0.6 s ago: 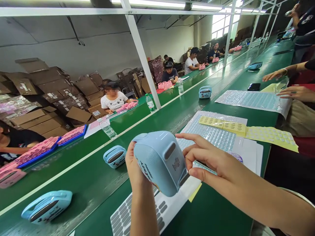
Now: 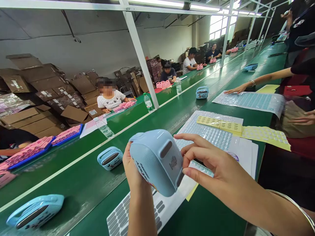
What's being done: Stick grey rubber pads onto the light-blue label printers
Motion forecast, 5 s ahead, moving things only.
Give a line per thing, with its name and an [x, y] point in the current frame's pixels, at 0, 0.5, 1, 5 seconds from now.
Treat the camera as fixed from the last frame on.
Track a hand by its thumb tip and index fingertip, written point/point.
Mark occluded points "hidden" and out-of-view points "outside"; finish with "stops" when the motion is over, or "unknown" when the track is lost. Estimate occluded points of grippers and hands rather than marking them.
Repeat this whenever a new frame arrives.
light-blue label printer: [157, 161] hidden [148, 138] [141, 137]
grey rubber pad: [166, 149] [168, 142] hidden hidden
left hand: [145, 140]/[142, 141] [152, 136]/[154, 143] [147, 126]/[147, 126] unknown
right hand: [184, 167]/[188, 174] [178, 164]/[171, 130] [176, 181]/[172, 182] [200, 149]/[201, 160]

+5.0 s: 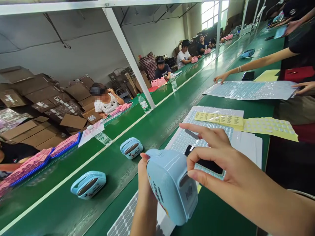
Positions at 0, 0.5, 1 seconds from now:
grey rubber pad: [184, 180] [168, 166] [165, 161]
grey rubber pad: [192, 134] [189, 143] [180, 189]
right hand: [194, 163]/[196, 177] [194, 148]/[193, 134] [183, 181]/[191, 189]

